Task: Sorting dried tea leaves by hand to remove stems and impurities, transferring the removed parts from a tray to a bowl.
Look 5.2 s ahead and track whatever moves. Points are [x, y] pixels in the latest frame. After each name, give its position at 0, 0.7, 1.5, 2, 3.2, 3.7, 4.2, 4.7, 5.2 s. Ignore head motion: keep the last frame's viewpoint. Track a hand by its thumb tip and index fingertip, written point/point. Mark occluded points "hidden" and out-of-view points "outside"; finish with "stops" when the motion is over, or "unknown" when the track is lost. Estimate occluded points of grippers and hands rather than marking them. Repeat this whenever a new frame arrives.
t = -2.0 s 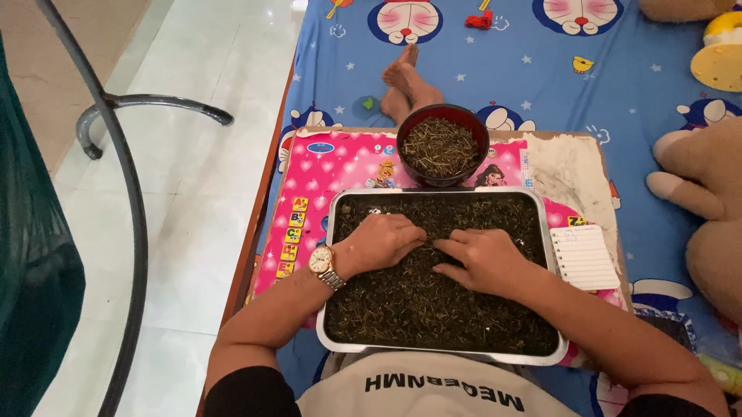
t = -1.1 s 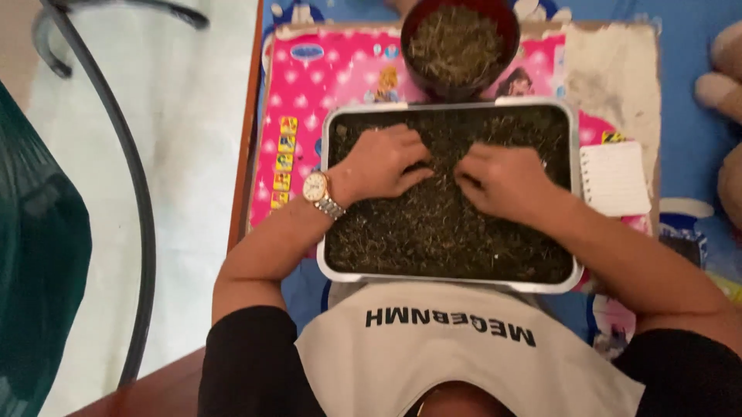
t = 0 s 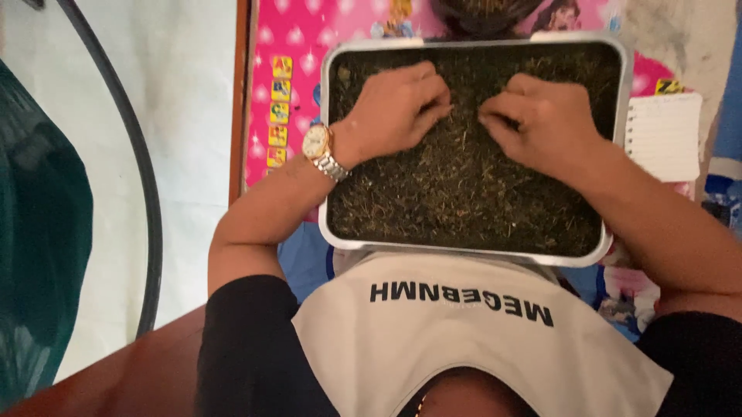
left hand: [446, 106]/[439, 102] [415, 103]/[415, 68] [396, 149]/[403, 124] [413, 175]/[420, 178] [445, 129]/[445, 122] [435, 101]/[441, 103] outside [444, 75]/[430, 78] [418, 87]/[416, 91]
right hand: [483, 113]/[481, 116] [524, 120]/[528, 76] [527, 151]/[519, 96] [481, 188]/[474, 172] [475, 130]/[479, 135] [494, 98]/[494, 98] [529, 23]/outside [489, 80]/[484, 68] [481, 102]/[477, 95]

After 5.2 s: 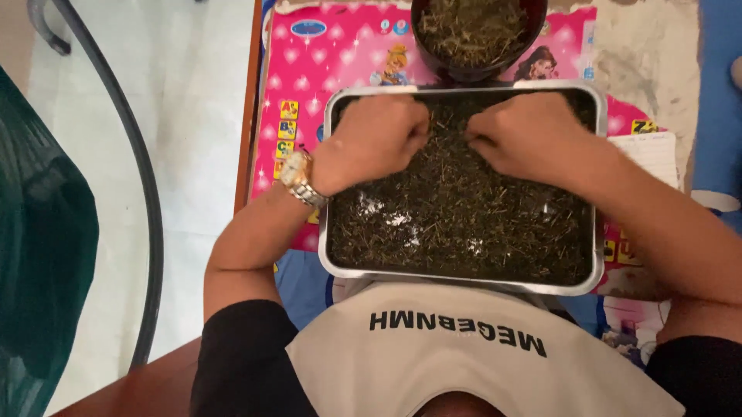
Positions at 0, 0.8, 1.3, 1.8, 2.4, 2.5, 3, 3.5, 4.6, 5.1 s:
loose dried tea leaves: [461, 191] [460, 196] [455, 197] [454, 204] stops
left hand: [419, 135]/[417, 138] [428, 125]/[428, 126] [429, 157]/[429, 148] [430, 185]/[431, 177] [428, 191]/[424, 187] [428, 194]/[423, 195] [426, 179]/[418, 184] [425, 174]/[415, 178] [433, 168]/[434, 154] [431, 169]/[428, 166]
right hand: [476, 147]/[472, 141] [471, 130]/[472, 126] [462, 152]/[461, 142] [456, 167]/[450, 158] [453, 178]/[451, 172] [450, 181]/[448, 171] [457, 186]/[457, 184] [468, 181]/[470, 180] [451, 172]/[454, 162] [443, 184]/[452, 170]

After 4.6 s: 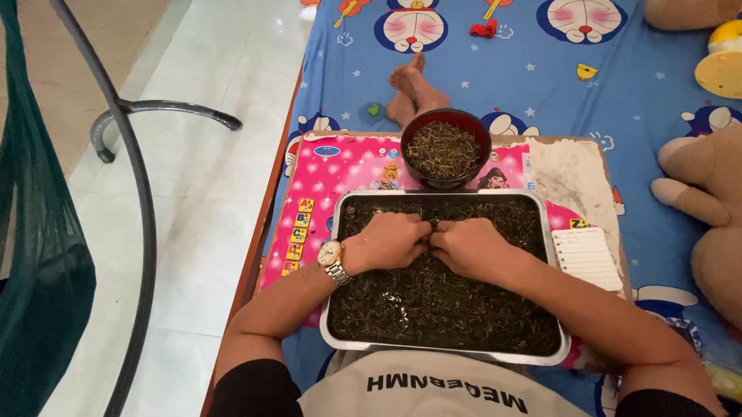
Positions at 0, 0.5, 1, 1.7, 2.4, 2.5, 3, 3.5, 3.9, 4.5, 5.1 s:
left hand: [421, 248]/[422, 237] [419, 247]/[417, 245] [412, 242]/[410, 243] [410, 244]/[415, 234] [385, 263]/[393, 231] [385, 290]/[403, 233] [422, 247]/[436, 218] [414, 221]/[418, 215] [420, 223]/[423, 220] [426, 223]/[425, 220] [426, 224]/[424, 221]
right hand: [436, 253]/[438, 244] [430, 261]/[436, 251] [434, 262]/[437, 255] [440, 258]/[444, 257] [469, 239]/[471, 201] [485, 292]/[476, 234] [459, 241]/[437, 209] [472, 215]/[466, 202] [461, 221]/[458, 213] [465, 227]/[467, 222] [466, 219]/[471, 220]

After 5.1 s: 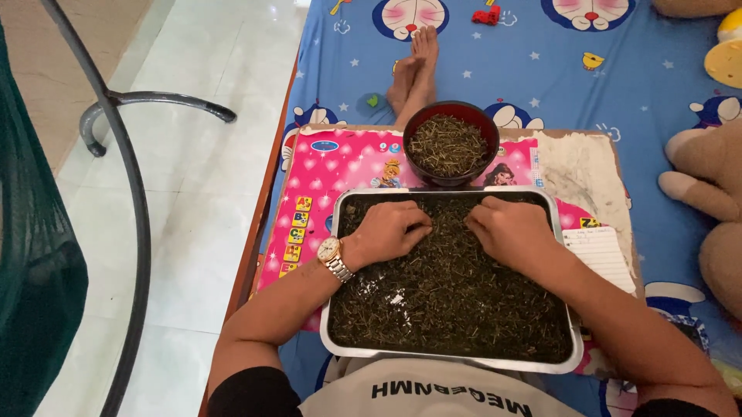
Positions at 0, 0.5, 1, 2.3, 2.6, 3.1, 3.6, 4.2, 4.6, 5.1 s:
left hand: [429, 228]/[427, 225] [430, 228]/[429, 224] [433, 235]/[433, 230] [429, 259]/[427, 253] [438, 267]/[436, 252] [426, 256]/[425, 251] [432, 264]/[430, 257] [433, 252]/[426, 248] [435, 235]/[429, 232] [458, 138]/[454, 143]
right hand: [471, 222]/[476, 223] [467, 233]/[467, 234] [461, 211]/[463, 201] [450, 258]/[456, 251] [449, 257]/[458, 250] [451, 262]/[460, 259] [456, 251]/[462, 254] [455, 153]/[453, 144] [456, 255]/[457, 248] [452, 253]/[455, 243]

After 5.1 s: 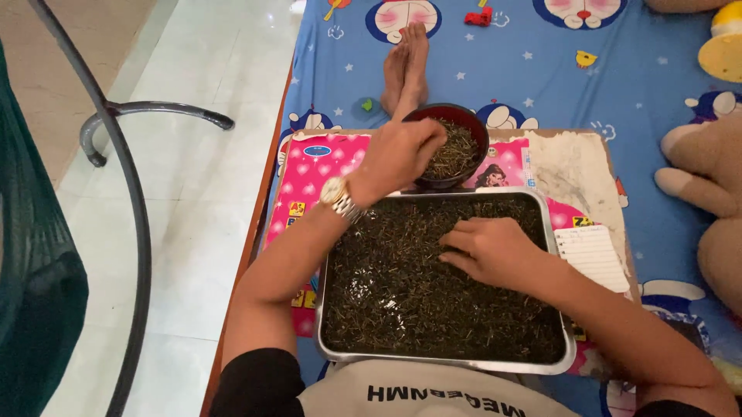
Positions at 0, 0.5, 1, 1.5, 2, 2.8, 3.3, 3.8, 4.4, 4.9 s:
left hand: [443, 142]/[440, 147] [423, 259]/[423, 250] [423, 266]/[425, 255] [421, 255]/[425, 252] [424, 256]/[422, 250] [430, 273]/[428, 256] [425, 257]/[423, 252] [428, 255]/[419, 256] [421, 278]/[418, 274] [415, 261]/[410, 262]
right hand: [441, 256]/[444, 246] [438, 269]/[443, 261] [438, 268]/[445, 263] [439, 259]/[444, 265] [440, 255]/[444, 262] [444, 273]/[448, 259] [437, 276]/[441, 266] [435, 280]/[444, 272] [444, 281]/[447, 276] [477, 234]/[474, 226]

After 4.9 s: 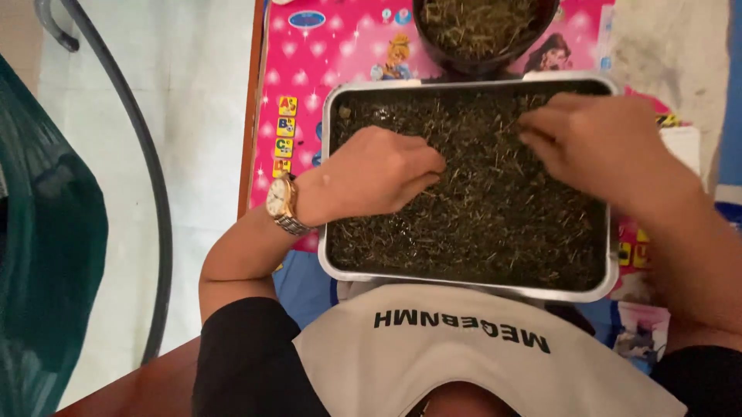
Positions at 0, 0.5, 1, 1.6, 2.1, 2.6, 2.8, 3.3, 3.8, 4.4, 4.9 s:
left hand: [437, 175]/[430, 176] [445, 159]/[440, 156] unknown
right hand: [521, 135]/[518, 123] [527, 127]/[522, 117] [514, 131]/[522, 131] [533, 144]/[532, 147] [495, 53]/[517, 55] [503, 128]/[495, 117] [505, 135]/[494, 121] [514, 133]/[509, 128] [502, 147]/[504, 137] [499, 133]/[489, 123] [514, 153]/[519, 147]

